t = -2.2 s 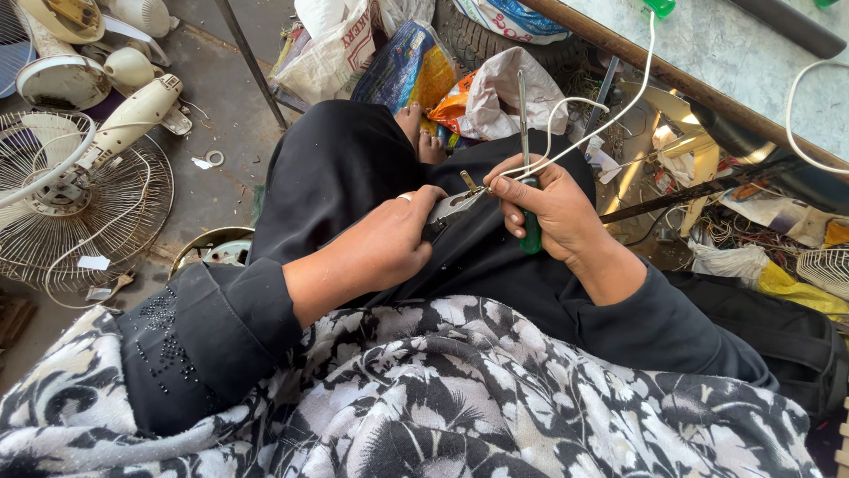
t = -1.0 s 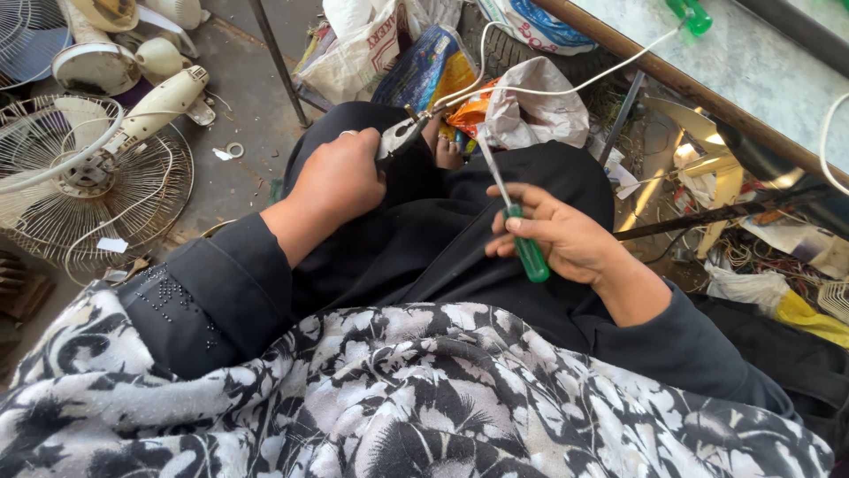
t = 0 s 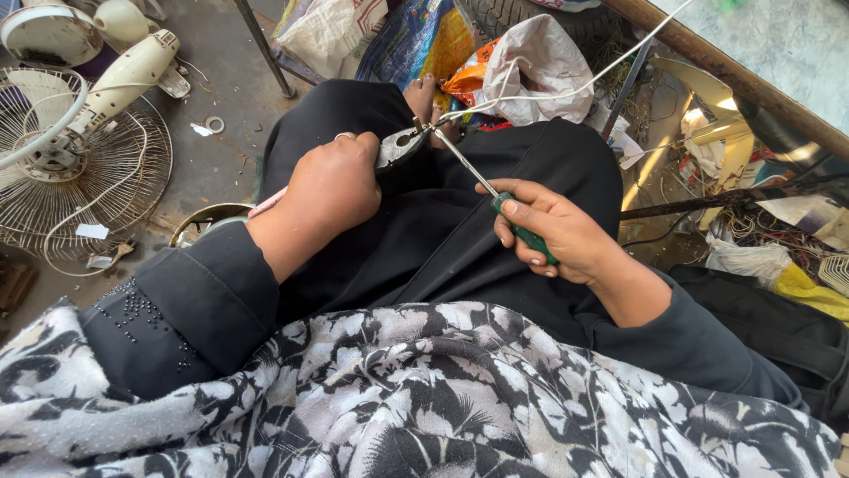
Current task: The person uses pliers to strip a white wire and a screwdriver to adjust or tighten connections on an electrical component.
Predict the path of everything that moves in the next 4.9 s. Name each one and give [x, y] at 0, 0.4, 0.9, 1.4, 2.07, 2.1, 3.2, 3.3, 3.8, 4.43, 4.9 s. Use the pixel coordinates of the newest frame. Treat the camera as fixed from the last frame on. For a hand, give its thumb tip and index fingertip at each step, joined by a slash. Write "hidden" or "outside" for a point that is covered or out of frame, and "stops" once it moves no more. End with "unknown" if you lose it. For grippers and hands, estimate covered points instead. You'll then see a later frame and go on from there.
pliers with pink handles: [394, 147] [395, 155] [392, 154] [395, 158] [395, 161] [394, 160] [399, 161] [400, 160] [401, 159] [444, 159] [479, 188]
green-handled screwdriver: [496, 195] [490, 194] [480, 188] [488, 193] [484, 188] [483, 189] [494, 192] [498, 189] [480, 182] [527, 150] [559, 138]
white wires with brass terminal: [531, 98] [527, 109] [527, 85] [495, 71] [486, 75] [487, 76] [415, 86] [410, 79] [422, 70] [413, 57] [427, 98]
left hand: [364, 179]/[361, 163] [365, 189]/[361, 169] [361, 190]/[359, 172] [366, 190]/[364, 174] [364, 192]/[363, 174] [364, 192]/[362, 173] [368, 186]/[366, 171] [367, 187]/[366, 173] [370, 189]/[369, 172] [417, 200]/[415, 177] [462, 224]/[472, 196]
right hand: [511, 203]/[482, 189] [495, 214]/[485, 181] [476, 206]/[473, 161] [489, 224]/[488, 176] [494, 215]/[484, 177] [492, 213]/[483, 177] [505, 218]/[496, 181] [503, 217]/[495, 186] [488, 215]/[478, 175] [512, 180]/[523, 164] [534, 170]/[538, 157]

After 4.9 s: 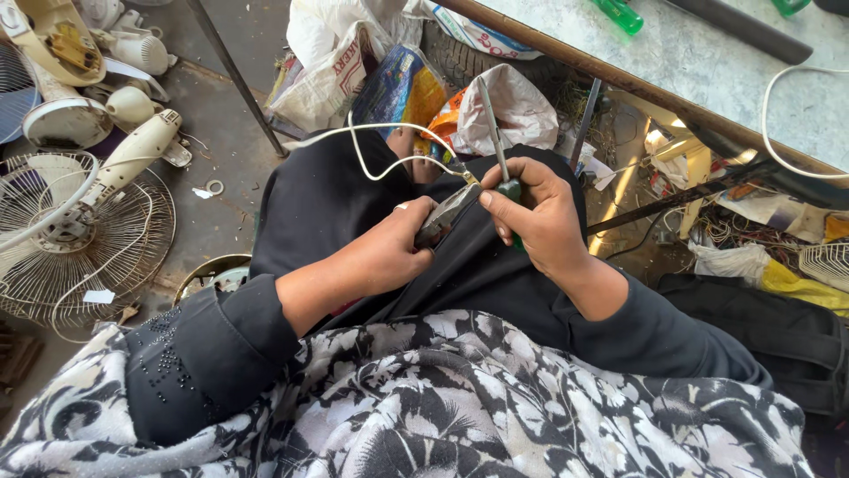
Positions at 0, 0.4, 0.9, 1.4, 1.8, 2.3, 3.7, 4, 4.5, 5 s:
pliers with pink handles: [442, 216] [441, 222] [453, 244] [456, 241] [458, 242] [454, 243] [442, 234] [444, 235] [443, 234] [386, 170]
green-handled screwdriver: [503, 166] [494, 170] [489, 171] [492, 169] [486, 175] [485, 173] [483, 182] [486, 178] [490, 180] [488, 213]
white wires with brass terminal: [385, 143] [385, 148] [410, 159] [419, 160] [410, 175] [397, 190] [384, 214] [393, 191] [391, 188] [330, 134]
left hand: [430, 251]/[437, 224] [431, 256]/[440, 238] [434, 272]/[446, 240] [432, 273]/[452, 235] [432, 274]/[452, 236] [433, 271]/[449, 239] [431, 268]/[423, 240] [426, 269]/[432, 240] [423, 267]/[429, 245] [371, 209]/[376, 185]
right hand: [486, 196]/[488, 184] [482, 202]/[485, 191] [480, 200]/[471, 183] [487, 196]/[474, 180] [481, 204]/[470, 185] [477, 207]/[470, 187] [477, 204]/[471, 196] [478, 195]/[474, 196] [481, 189]/[474, 188] [498, 236]/[480, 192]

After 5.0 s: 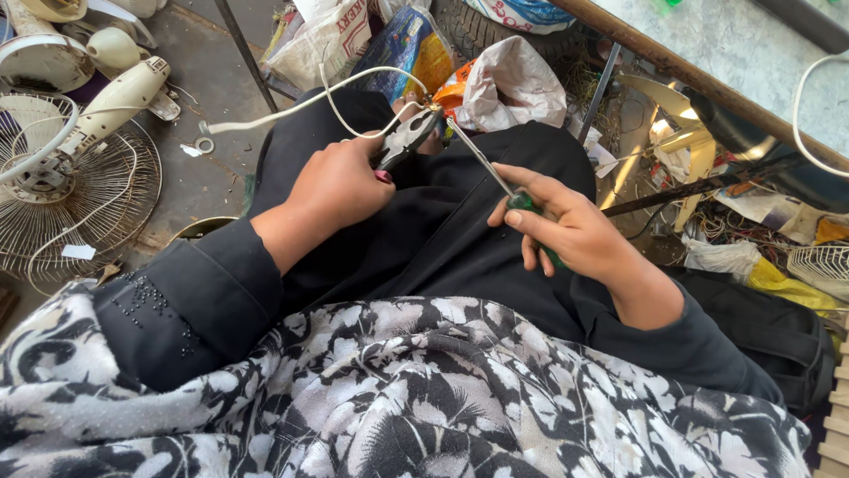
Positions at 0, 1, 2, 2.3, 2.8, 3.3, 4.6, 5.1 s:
pliers with pink handles: [402, 139] [404, 160] [403, 184] [420, 185] [488, 256] [483, 297] [472, 294] [473, 282]
green-handled screwdriver: [508, 191] [500, 195] [481, 202] [546, 182] [551, 188] [527, 220] [512, 213] [527, 202]
white wires with brass terminal: [345, 96] [362, 132] [386, 195] [393, 153] [454, 176] [433, 209] [420, 205] [431, 181]
left hand: [384, 180]/[390, 154] [381, 196]/[382, 169] [385, 212]/[377, 197] [398, 214]/[396, 196] [457, 292]/[469, 249] [443, 333]/[476, 284] [436, 323]/[459, 285] [458, 308]/[452, 279]
right hand: [517, 216]/[500, 168] [512, 201]/[483, 181] [494, 235]/[480, 195] [522, 204]/[532, 190] [534, 219]/[534, 214] [517, 255]/[515, 250] [508, 253]/[504, 246] [520, 242]/[515, 234]

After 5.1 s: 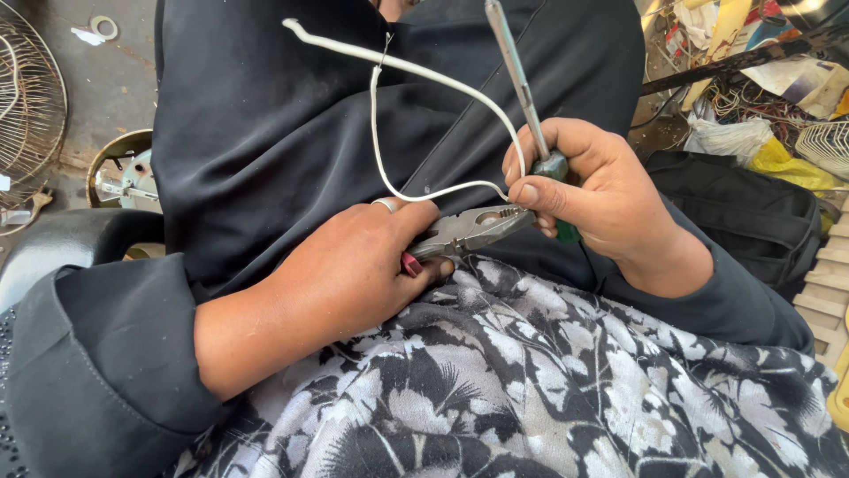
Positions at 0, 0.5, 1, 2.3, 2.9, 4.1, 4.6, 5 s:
pliers with pink handles: [459, 236] [468, 239] [467, 239] [413, 135] [362, 54] [362, 77] [344, 75] [351, 71]
green-handled screwdriver: [537, 134] [529, 138] [524, 142] [526, 114] [481, 136] [479, 140] [462, 120] [462, 119]
white wires with brass terminal: [405, 100] [400, 120] [395, 125] [308, 57] [306, 19] [344, 29] [293, 23] [324, 13]
left hand: [440, 270]/[432, 232] [421, 278]/[458, 218] [426, 276]/[460, 228] [386, 184]/[371, 165] [328, 91]/[309, 66] [316, 103]/[310, 82] [325, 126]/[303, 95] [320, 114]/[311, 89]
right hand: [524, 190]/[516, 177] [518, 195]/[510, 182] [515, 198]/[503, 186] [519, 166]/[493, 96] [488, 160]/[463, 119] [492, 147]/[457, 123] [454, 150]/[432, 75] [446, 147]/[432, 88]

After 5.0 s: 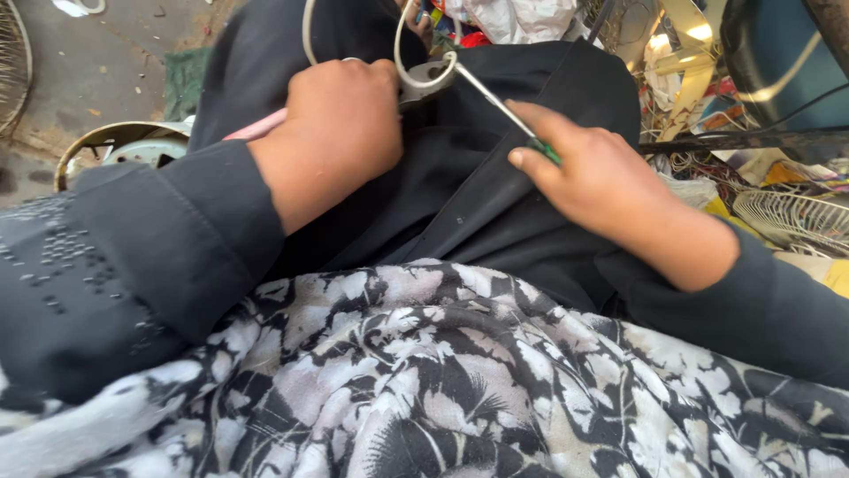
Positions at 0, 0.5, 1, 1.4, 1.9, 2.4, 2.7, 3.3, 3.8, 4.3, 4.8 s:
pliers with pink handles: [413, 82] [410, 76] [424, 41] [416, 98] [411, 149] [406, 156] [402, 158] [397, 162] [395, 162] [389, 160] [397, 161]
green-handled screwdriver: [528, 131] [535, 123] [580, 147] [591, 165] [522, 196] [509, 196] [494, 188] [495, 201] [494, 207] [484, 183] [497, 184]
white wires with brass terminal: [399, 29] [375, 21] outside [351, 31] [385, 60] [385, 68] [391, 70] [402, 83] [417, 73] [390, 78] [389, 62]
left hand: [379, 117]/[372, 94] [390, 119]/[373, 91] [400, 82]/[380, 65] [396, 145]/[381, 117] [385, 178]/[373, 158] [382, 185]/[369, 163] [378, 189]/[363, 167] [379, 193]/[361, 172] [374, 199]/[359, 175] [373, 190]/[355, 175] [368, 190]/[362, 172]
right hand: [509, 155]/[506, 103] [531, 143]/[517, 77] [570, 180]/[586, 126] [581, 198]/[594, 151] [531, 221]/[514, 175] [517, 220]/[504, 178] [502, 223]/[489, 179] [496, 218]/[471, 183] [494, 215]/[468, 184] [492, 213]/[466, 161] [508, 197]/[490, 158]

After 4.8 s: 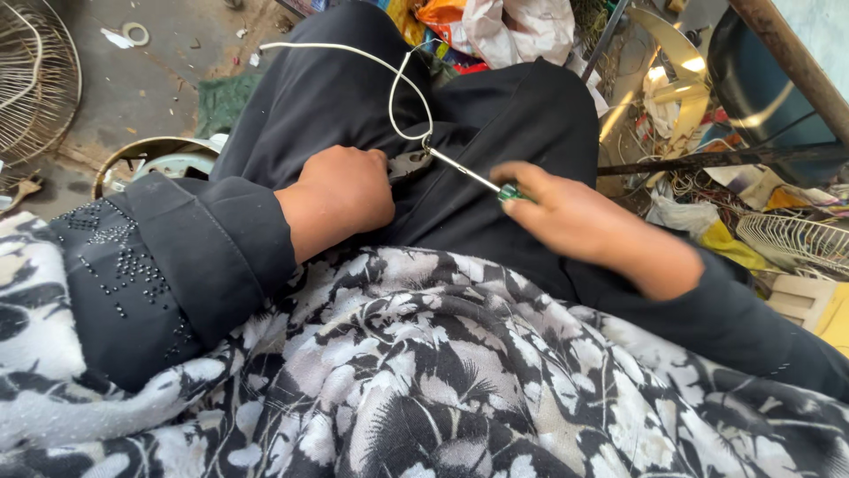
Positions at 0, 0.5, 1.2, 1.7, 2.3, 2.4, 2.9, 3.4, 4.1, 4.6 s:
pliers with pink handles: [402, 166] [401, 162] [388, 159] [389, 160] [405, 173] [401, 175] [388, 156] [389, 150] [400, 150] [401, 152]
green-handled screwdriver: [496, 189] [492, 177] [474, 162] [479, 155] [504, 180] [498, 181] [495, 171] [489, 170] [501, 182] [499, 180]
white wires with brass terminal: [395, 73] [387, 70] [351, 60] [351, 55] [409, 84] [403, 83] [357, 63] [348, 58] [375, 51] [378, 54]
left hand: [374, 194]/[369, 177] [372, 196]/[365, 182] [368, 193]/[355, 184] [369, 195]/[356, 180] [373, 199]/[365, 188] [371, 200]/[363, 188] [377, 183]/[353, 174] [378, 185]/[361, 162] [382, 179]/[370, 160] [384, 181]/[369, 165]
right hand: [506, 201]/[490, 164] [496, 193]/[476, 171] [476, 188]/[461, 148] [506, 187]/[478, 148] [500, 196]/[488, 169] [501, 204]/[489, 176] [487, 196]/[492, 151] [485, 207]/[487, 155] [516, 211]/[487, 174] [505, 204]/[489, 170]

